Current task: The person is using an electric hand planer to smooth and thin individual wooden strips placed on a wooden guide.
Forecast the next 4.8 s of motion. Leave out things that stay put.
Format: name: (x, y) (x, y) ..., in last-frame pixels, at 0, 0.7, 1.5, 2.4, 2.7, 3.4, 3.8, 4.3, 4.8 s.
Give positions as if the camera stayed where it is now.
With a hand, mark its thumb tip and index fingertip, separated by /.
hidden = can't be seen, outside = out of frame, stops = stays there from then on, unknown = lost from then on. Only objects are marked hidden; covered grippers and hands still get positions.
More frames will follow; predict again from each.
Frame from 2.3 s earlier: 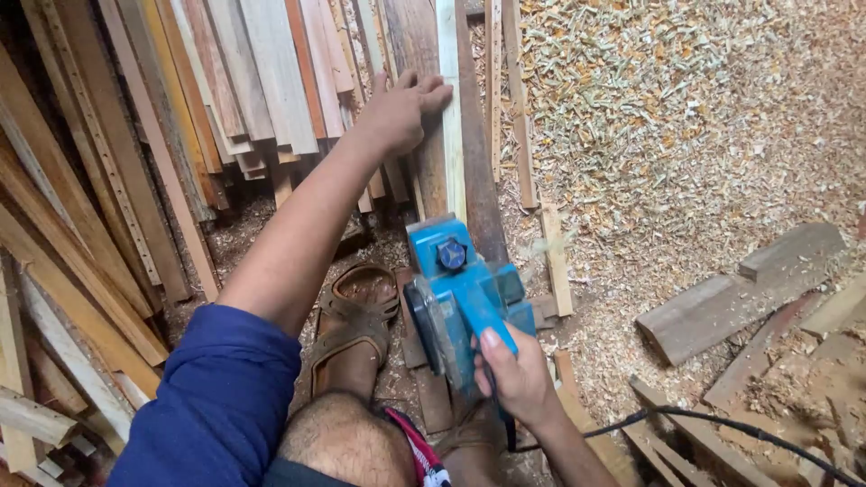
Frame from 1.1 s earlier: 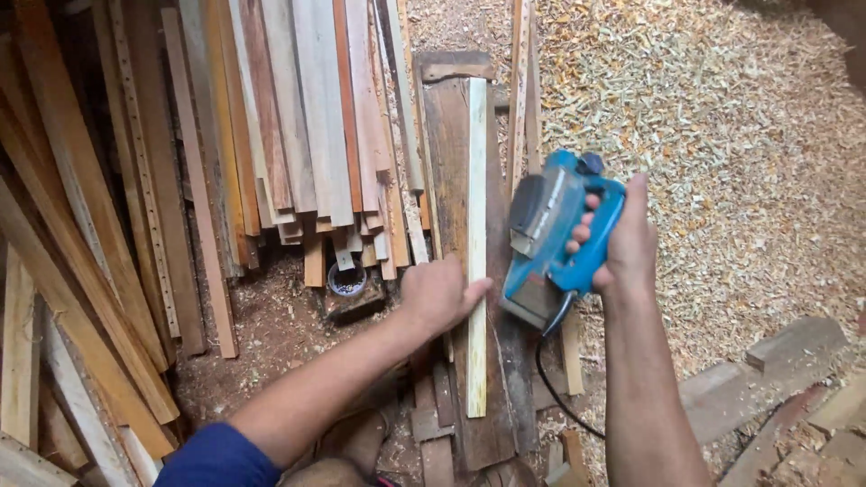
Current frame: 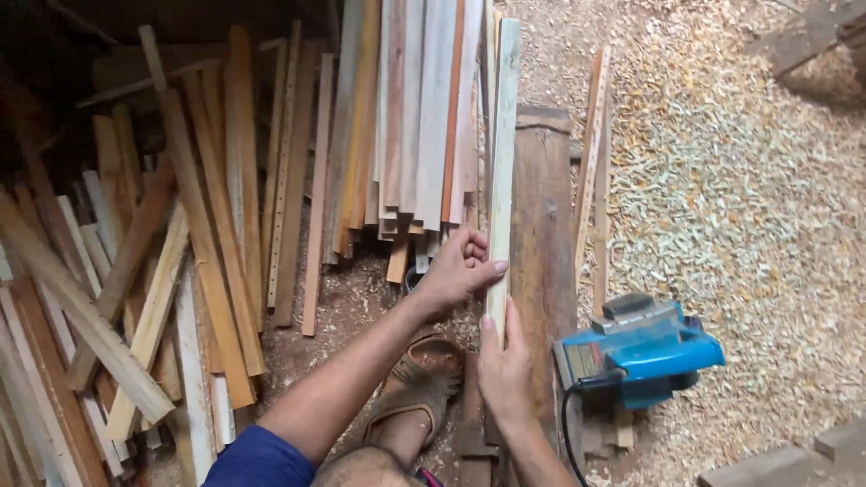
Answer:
pale cream wooden strip: (502, 183) (393, 63) (396, 74) stops
salmon-colored wooden strip: (318, 193) (318, 193) (300, 171) (505, 197) (492, 203) (454, 199) stops
light yellow wooden strip: (149, 318) (149, 318) (149, 318) (149, 318) (149, 318) (170, 264) (187, 220) (194, 230) (247, 156)
long tan wooden strip: (68, 291) (68, 291) (68, 291) (68, 291) (68, 291) (68, 291) (68, 291) (68, 291) (70, 208)
bunch of golden-brown wooden strips: (216, 243) (216, 243) (216, 243) (216, 243) (201, 203) (219, 197) (210, 183) (213, 184) (40, 163)
left hand: (499, 268)/(489, 249) (332, 169)/(342, 163) (314, 243)/(300, 234) (345, 249)/(345, 240) (221, 239)/(192, 223) (203, 223)/(169, 222) (239, 236)/(223, 207) (211, 252)/(170, 252) (180, 168)/(182, 185)
right hand: (489, 324)/(506, 300) (393, 162)/(412, 132) (337, 283)/(340, 265) (491, 305)/(512, 286) (472, 308)/(488, 283) (202, 265)/(245, 229) (259, 268)/(259, 249) (261, 278)/(287, 253) (240, 222)/(269, 173)

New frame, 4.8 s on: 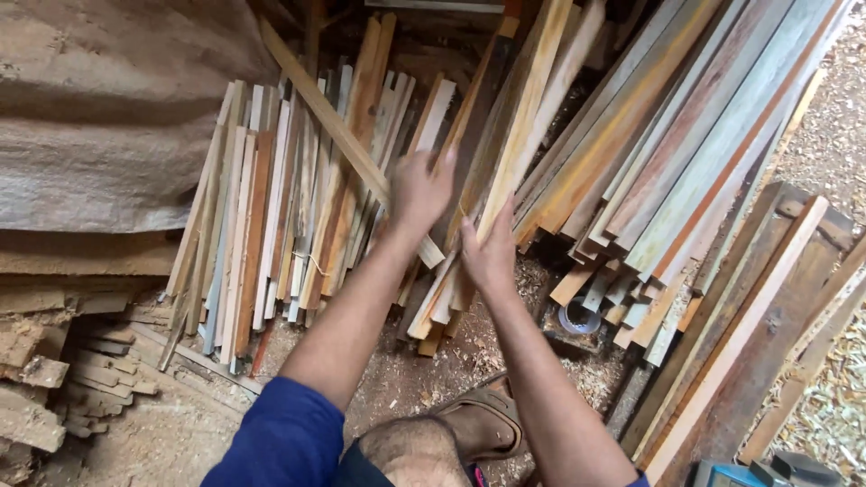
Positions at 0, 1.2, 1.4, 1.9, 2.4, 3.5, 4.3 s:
brown and yellow strip with holes: hidden hidden (500, 152) (507, 183) stops
wide pale pink wooden strip: (426, 135) (394, 209) (401, 212) (376, 220) (510, 150) (500, 157) (487, 171)
light yellow wooden strip: (507, 162) (519, 163) (522, 189) stops
orange-brown wooden strip: (345, 162) (345, 162) (345, 162) (345, 162) (345, 162) (397, 129) hidden
left hand: (452, 151)/(437, 161) (396, 230)/(369, 223) (406, 230)/(377, 219) (396, 238)/(386, 225) (466, 175)/(477, 166) (393, 239)/(371, 204) (456, 220)/(448, 207)
right hand: (465, 218)/(513, 185) (449, 247)/(461, 210) (450, 253)/(464, 217) (452, 261)/(468, 231) (474, 217)/(493, 189) (452, 262)/(476, 236) (492, 308)/(514, 276)

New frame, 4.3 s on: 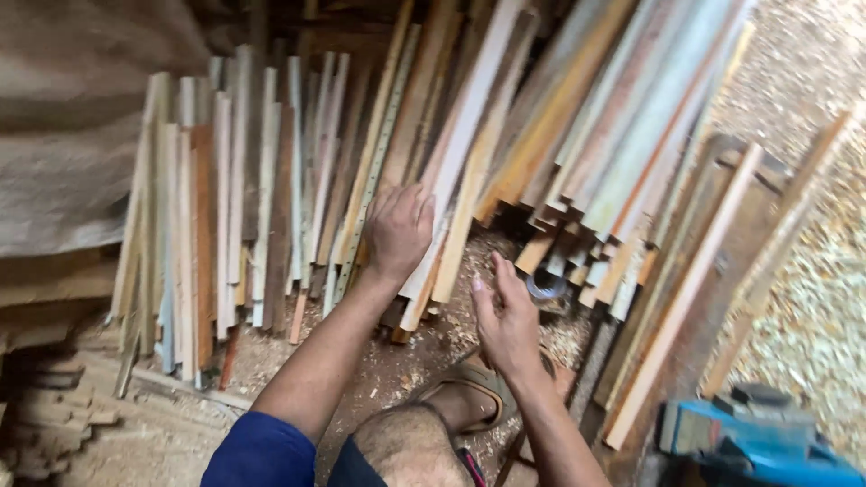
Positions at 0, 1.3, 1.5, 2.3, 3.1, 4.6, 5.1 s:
blue electric hand planer: (751, 436) (751, 436) (751, 436) outside outside outside outside
salmon-colored wooden strip: (683, 298) (804, 364) (762, 343) (731, 395) (742, 339) (780, 364) (773, 365)
wide pale pink wooden strip: (460, 149) (619, 240) (469, 169) (470, 137) stops
left hand: (431, 200)/(423, 188) (647, 335)/(623, 305) (499, 262)/(480, 236) (732, 422)/(743, 381) (769, 317)/(770, 279) (721, 255)/(729, 254) (740, 336)/(726, 322)
right hand: (474, 286)/(493, 252) (687, 405)/(732, 396) (673, 371)/(712, 362) outside outside outside/(861, 249) outside

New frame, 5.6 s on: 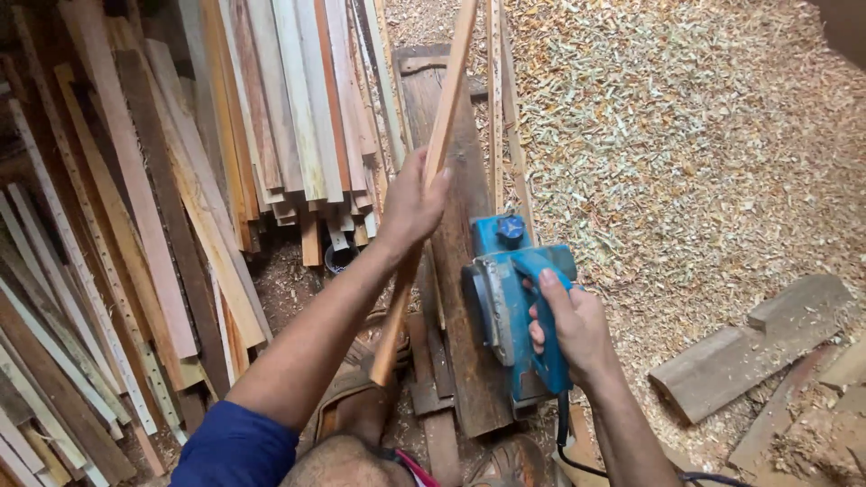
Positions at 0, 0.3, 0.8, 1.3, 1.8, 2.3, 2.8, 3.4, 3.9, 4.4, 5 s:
blue electric hand planer: (521, 311) (535, 331) (547, 327) (492, 378) (465, 198) (453, 55) (568, 267) (576, 280) stops
salmon-colored wooden strip: (426, 189) (475, 198) (468, 201) (464, 185) (458, 194) (458, 194) (455, 202) (366, 138) (274, 37) (296, 82) (296, 82)
brown and yellow strip with holes: (169, 216) (169, 216) (169, 216) (169, 216) (169, 216) (169, 216) (169, 216) (169, 216) (169, 216) (159, 197) (259, 203)
left hand: (458, 172)/(443, 149) (452, 178)/(463, 177) (471, 191)/(485, 166) (449, 160)/(466, 128) (373, 110)/(381, 83) (423, 215)/(420, 208) (463, 223)/(445, 233) (372, 231)/(369, 208) (198, 147)/(203, 139) (187, 229)/(165, 233) (257, 187)/(236, 194)
right hand: (545, 262)/(528, 304) (576, 290)/(550, 315) (575, 314)/(547, 328) (517, 406)/(502, 416) (480, 157)/(469, 194) outside/(453, 22) (650, 230)/(610, 238) (366, 279)/(383, 230) (257, 137)/(266, 101) (276, 224)/(282, 200) (297, 291)/(314, 252)

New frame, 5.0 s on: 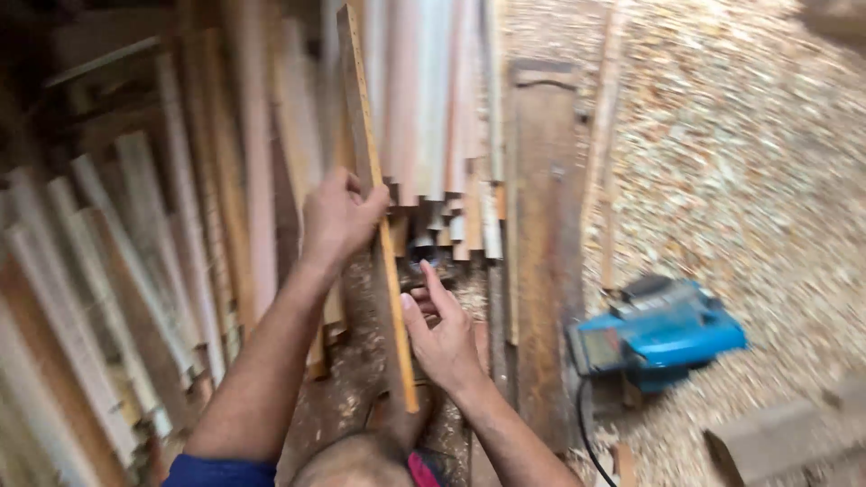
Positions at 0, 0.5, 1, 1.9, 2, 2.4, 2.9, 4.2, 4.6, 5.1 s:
blue electric hand planer: (656, 335) (656, 335) (656, 335) (662, 365) (660, 383) (568, 432) (563, 338) (579, 144) (588, 92) (669, 281)
brown and yellow strip with holes: (377, 210) (565, 264) (570, 225) (566, 246) (567, 253) (565, 266) (566, 237) (596, 217) stops
left hand: (383, 195)/(359, 198) (561, 260)/(545, 251) (583, 239)/(572, 198) (573, 224)/(567, 184) (572, 225)/(569, 187) (566, 225)/(565, 188) (566, 208)/(568, 190) (512, 183)/(521, 187) (503, 212)/(505, 200) (593, 197)/(569, 182)
right hand: (403, 303)/(422, 267) (537, 353)/(564, 323) (586, 325)/(592, 306) (731, 333)/(693, 341) (711, 366)/(674, 368) (600, 480)/outside (606, 331)/(572, 339) (628, 90)/(595, 127) (644, 15)/(617, 67) (760, 237)/(704, 257)

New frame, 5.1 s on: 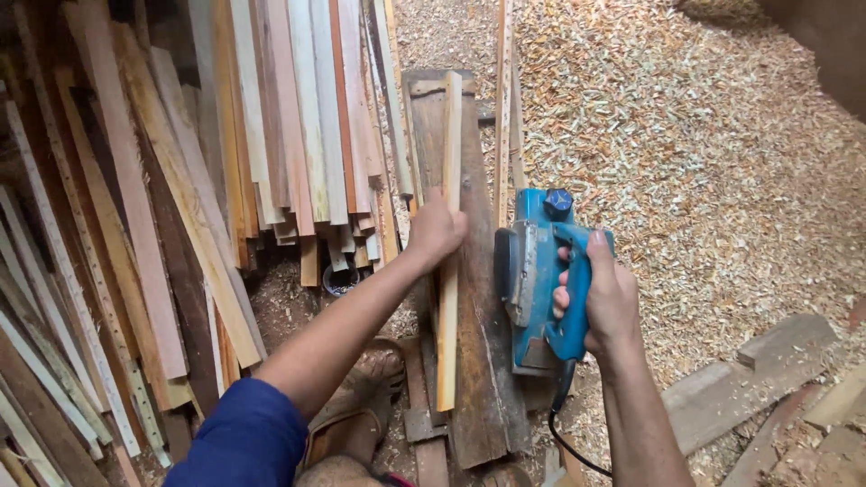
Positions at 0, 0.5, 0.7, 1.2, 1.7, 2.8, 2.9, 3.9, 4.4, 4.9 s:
blue electric hand planer: (548, 281) (554, 348) (546, 360) (506, 392) (473, 362) (455, 219) (451, 198) (559, 288) (578, 320) (578, 320)
brown and yellow strip with holes: (451, 241) (438, 251) (450, 302) (460, 238) (457, 239) (453, 241) (453, 241) (455, 249) (436, 240) (136, 117)
left hand: (467, 212)/(447, 200) (456, 227)/(463, 236) (450, 299)/(459, 303) (436, 213)/(465, 180) (458, 202)/(463, 191) (379, 171)/(385, 136) (373, 180)/(384, 148) (460, 280)/(450, 289) (431, 321)/(432, 297) (204, 146)/(175, 106)
right hand: (599, 233)/(565, 256) (598, 309)/(566, 326) (585, 325)/(557, 343) (533, 409)/(513, 419) (503, 365)/(480, 380) (474, 184)/(461, 219) (469, 157)/(455, 191) (641, 252)/(598, 261) (467, 356)/(492, 312) (221, 226)/(214, 173)

